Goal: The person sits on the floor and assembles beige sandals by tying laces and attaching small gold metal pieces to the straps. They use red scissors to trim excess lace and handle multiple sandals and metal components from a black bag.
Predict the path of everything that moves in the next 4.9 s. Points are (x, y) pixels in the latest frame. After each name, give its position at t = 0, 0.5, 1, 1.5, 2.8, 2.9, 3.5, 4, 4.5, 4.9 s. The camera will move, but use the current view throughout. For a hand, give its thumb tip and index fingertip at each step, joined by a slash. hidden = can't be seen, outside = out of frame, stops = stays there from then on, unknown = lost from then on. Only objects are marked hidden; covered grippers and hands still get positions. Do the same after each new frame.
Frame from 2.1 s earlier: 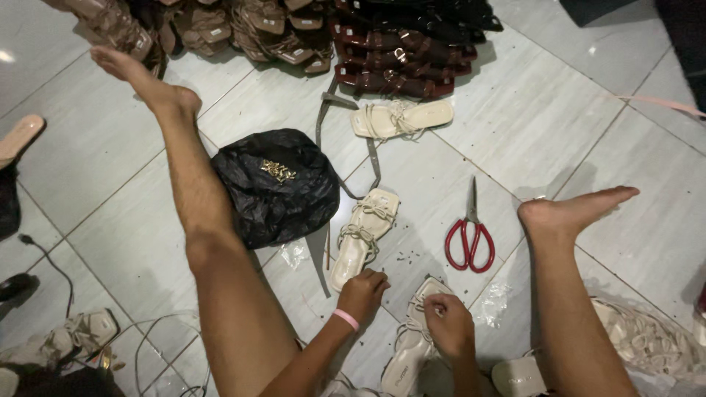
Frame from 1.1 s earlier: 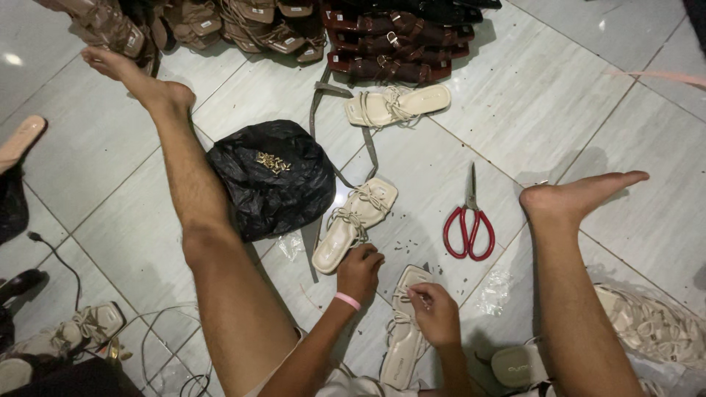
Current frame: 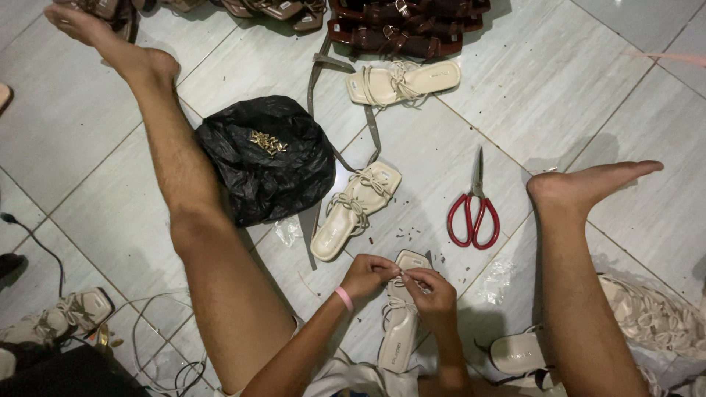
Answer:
left hand: (397, 271)/(399, 272) (398, 271)/(401, 272) (397, 276)/(397, 274) (401, 276)/(400, 274) (371, 247)/(374, 239) (371, 246)/(374, 236) (394, 273)/(396, 265) (392, 277)/(395, 269) stops

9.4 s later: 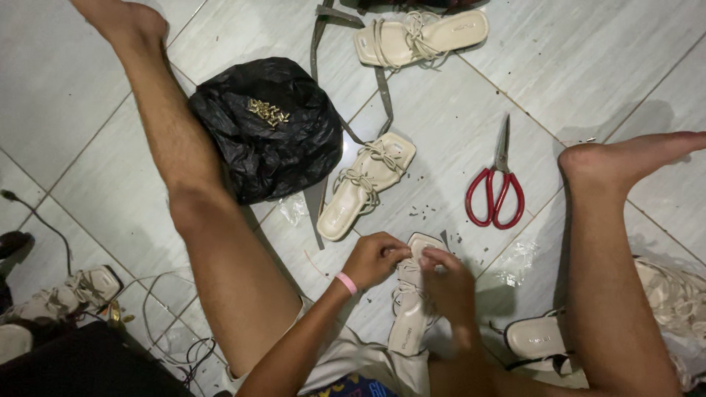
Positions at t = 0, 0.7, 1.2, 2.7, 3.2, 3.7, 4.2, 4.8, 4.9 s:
left hand: (409, 253)/(406, 250) (396, 282)/(397, 283) (392, 279)/(397, 283) (402, 284)/(402, 286) (400, 292)/(400, 293) (404, 290)/(406, 293) (404, 292)/(406, 293) (407, 288)/(407, 289) (403, 287)/(405, 287)
right hand: (422, 260)/(425, 252) (409, 287)/(411, 280) (405, 287)/(409, 281) (408, 291)/(415, 284) (408, 294)/(414, 288) (412, 293)/(417, 286) (414, 295)/(420, 289) (418, 295)/(421, 288) (420, 295)/(423, 287)

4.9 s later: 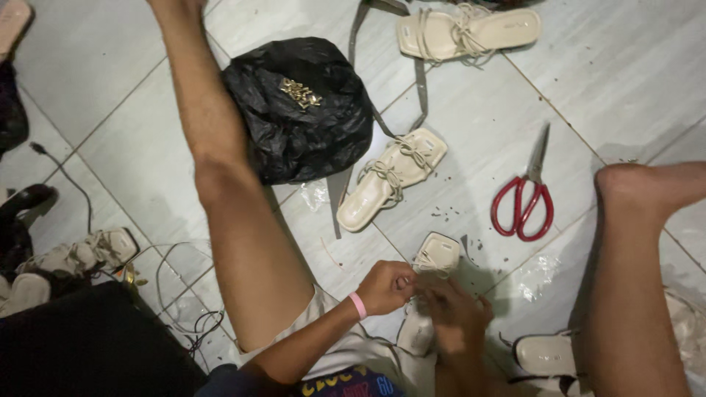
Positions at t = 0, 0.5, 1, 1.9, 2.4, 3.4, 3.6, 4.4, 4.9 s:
beige lace-up sandal: (428, 293) (430, 292) (430, 289) (428, 272) (425, 277) (424, 276) (425, 277) (427, 284) (428, 285)
left hand: (413, 286)/(414, 287) (416, 289)/(417, 285) (328, 150)/(325, 146) (306, 113)/(302, 110) (387, 250)/(394, 248) (409, 265)/(412, 264) (410, 268)/(414, 268) (415, 268)/(418, 268) (414, 275)/(416, 274)
right hand: (428, 296)/(432, 289) (429, 299)/(431, 293) (430, 292)/(436, 287) (428, 265)/(434, 264) (423, 270)/(426, 267) (419, 275)/(419, 270) (419, 278)/(422, 273) (424, 277)/(428, 272) (427, 286)/(432, 281)

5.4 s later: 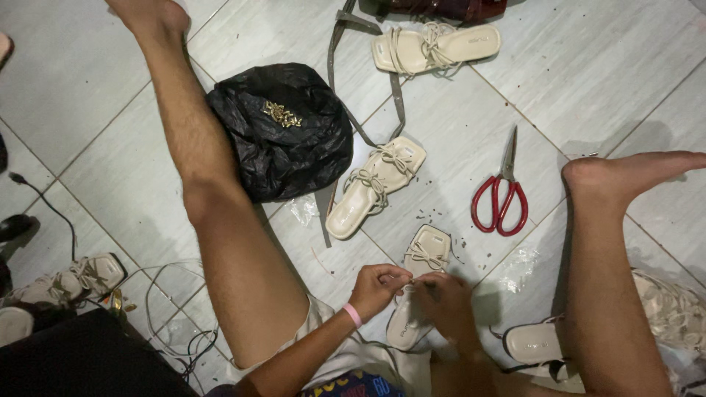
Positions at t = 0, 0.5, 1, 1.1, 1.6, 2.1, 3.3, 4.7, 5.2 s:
beige lace-up sandal: (418, 287) (417, 287) (435, 282) (436, 283) (438, 277) (408, 296) (420, 293) (406, 265) (406, 265)
left hand: (406, 278)/(410, 277) (365, 234)/(361, 223) (363, 226)/(340, 196) (363, 226)/(340, 197) (398, 265)/(398, 255) (410, 220)/(410, 213) (406, 252)/(408, 247) (412, 265)/(411, 263) (414, 269)/(415, 262)
right hand: (416, 284)/(419, 280) (421, 299)/(422, 271) (446, 298)/(453, 264) (443, 298)/(449, 265) (454, 295)/(449, 272) (449, 305)/(442, 292) (473, 247)/(477, 247) (426, 267)/(432, 252) (426, 268)/(431, 251)

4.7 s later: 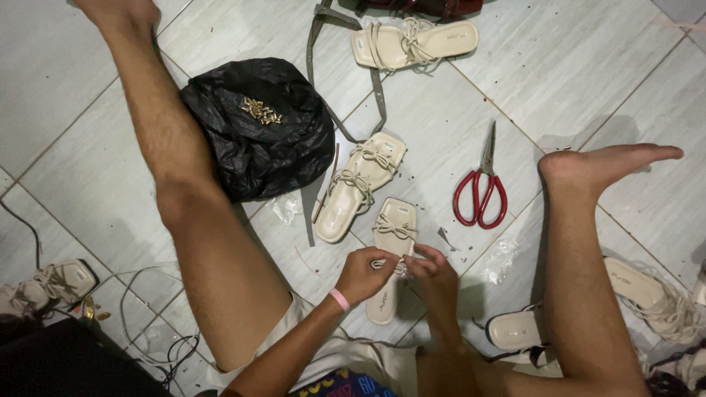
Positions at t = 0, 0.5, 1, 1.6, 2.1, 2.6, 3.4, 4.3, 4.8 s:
beige lace-up sandal: (390, 260) (391, 260) (392, 259) (391, 259) (396, 256) (387, 240) (393, 260) (394, 273) (397, 271)
left hand: (396, 261)/(396, 259) (399, 264)/(400, 257) (404, 264)/(399, 264) (401, 263)/(399, 259) (399, 264)/(397, 262) (170, 46)/(144, 31) (363, 200)/(352, 181) (399, 275)/(400, 274) (404, 273)/(404, 272)
right hand: (411, 262)/(416, 247) (410, 263)/(415, 246) (412, 267)/(413, 255) (409, 266)/(408, 259) (415, 269)/(416, 259) (309, 156)/(311, 144) (379, 167)/(380, 157) (414, 274)/(408, 274) (414, 276)/(409, 277)

